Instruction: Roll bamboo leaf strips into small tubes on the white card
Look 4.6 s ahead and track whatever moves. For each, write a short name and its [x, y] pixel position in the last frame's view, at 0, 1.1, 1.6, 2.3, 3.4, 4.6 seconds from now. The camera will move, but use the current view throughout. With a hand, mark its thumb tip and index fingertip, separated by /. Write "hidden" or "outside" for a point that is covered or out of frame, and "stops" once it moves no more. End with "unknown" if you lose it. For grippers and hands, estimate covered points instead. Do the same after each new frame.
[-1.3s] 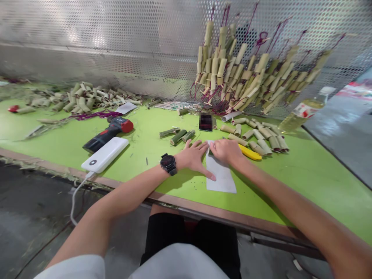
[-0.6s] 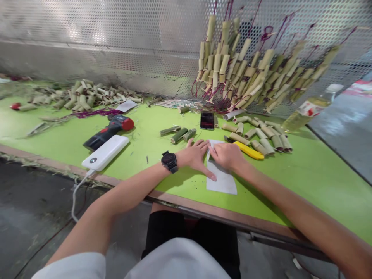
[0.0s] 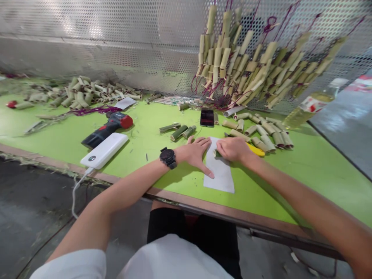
short green bamboo tube: [220, 152] [218, 156] [220, 151] [214, 167] [221, 149] [215, 155]

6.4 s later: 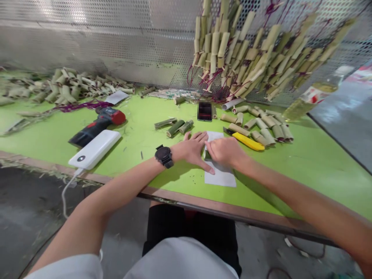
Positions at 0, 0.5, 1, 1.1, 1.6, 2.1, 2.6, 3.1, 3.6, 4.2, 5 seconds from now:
short green bamboo tube: [211, 153] [217, 137] [214, 151] [214, 147] [217, 144] [213, 153] [213, 152] [230, 147] [227, 154] [227, 152] [230, 145]
right hand: [208, 137]/[216, 145] [211, 132]/[219, 140] [209, 135]/[217, 143] [209, 135]/[217, 143] [211, 134]/[218, 143] [207, 140]/[216, 148] [207, 139]/[217, 151] [232, 124]/[218, 146] [223, 132]/[215, 149] [224, 130]/[220, 150] [239, 125]/[224, 143]

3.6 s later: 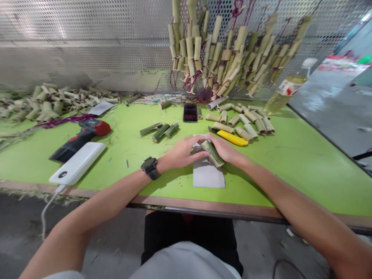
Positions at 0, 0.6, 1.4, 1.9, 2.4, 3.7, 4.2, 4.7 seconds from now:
short green bamboo tube: [213, 153] [212, 152] [215, 144] [214, 142] [214, 139] [207, 145] stops
left hand: [210, 154]/[210, 141] [204, 141]/[204, 142] [214, 160]/[211, 149] [212, 154]/[212, 154] [205, 149]/[203, 151] [205, 174]/[202, 139] stops
right hand: [206, 132]/[202, 150] [207, 131]/[206, 150] [220, 124]/[210, 142] unknown

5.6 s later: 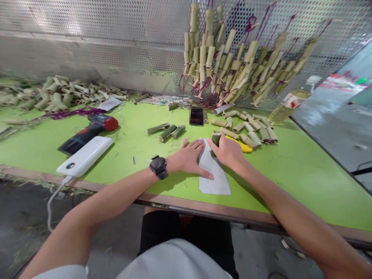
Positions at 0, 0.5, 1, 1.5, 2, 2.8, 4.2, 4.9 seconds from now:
short green bamboo tube: [217, 143] [215, 140] [214, 137] [212, 138] [214, 140] [218, 140] [212, 146] [209, 151]
right hand: [207, 140]/[217, 139] [209, 139]/[218, 139] [209, 136]/[218, 135] [207, 135]/[216, 135] [208, 139]/[217, 138] [208, 140]/[217, 141] [206, 142]/[213, 143] [205, 143]/[213, 145]

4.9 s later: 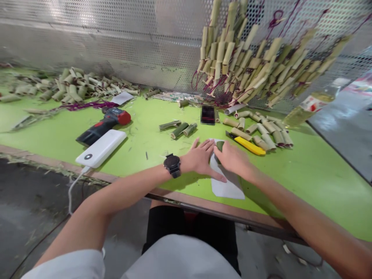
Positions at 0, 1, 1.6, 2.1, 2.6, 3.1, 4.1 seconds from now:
short green bamboo tube: [220, 150] [218, 148] [232, 141] [216, 155] [222, 151] [230, 143] [232, 143]

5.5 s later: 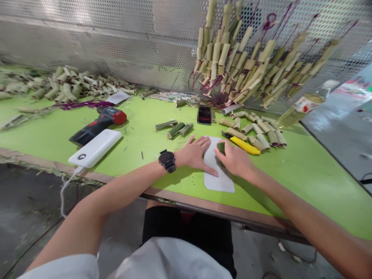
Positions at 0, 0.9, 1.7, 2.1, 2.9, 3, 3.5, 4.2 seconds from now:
short green bamboo tube: [221, 150] [225, 146] [233, 142] [228, 146] [230, 147] [230, 147] [231, 153] [220, 140]
white rectangular card: [217, 166] [218, 164] [219, 163] [219, 164] [222, 166] [223, 166] [219, 158] [219, 158]
left hand: [219, 173]/[213, 139] [219, 175]/[212, 139] [221, 175]/[211, 139] [222, 175]/[219, 151] [223, 154]/[216, 155] [223, 153]/[217, 155] [223, 173]/[216, 151] [223, 177]/[211, 139]
right hand: [217, 146]/[221, 143] [216, 142]/[222, 144] [228, 141]/[236, 141] [230, 138]/[223, 143] [233, 136]/[223, 144] [233, 135]/[224, 144] [226, 139]/[233, 151] [214, 143]/[222, 137]

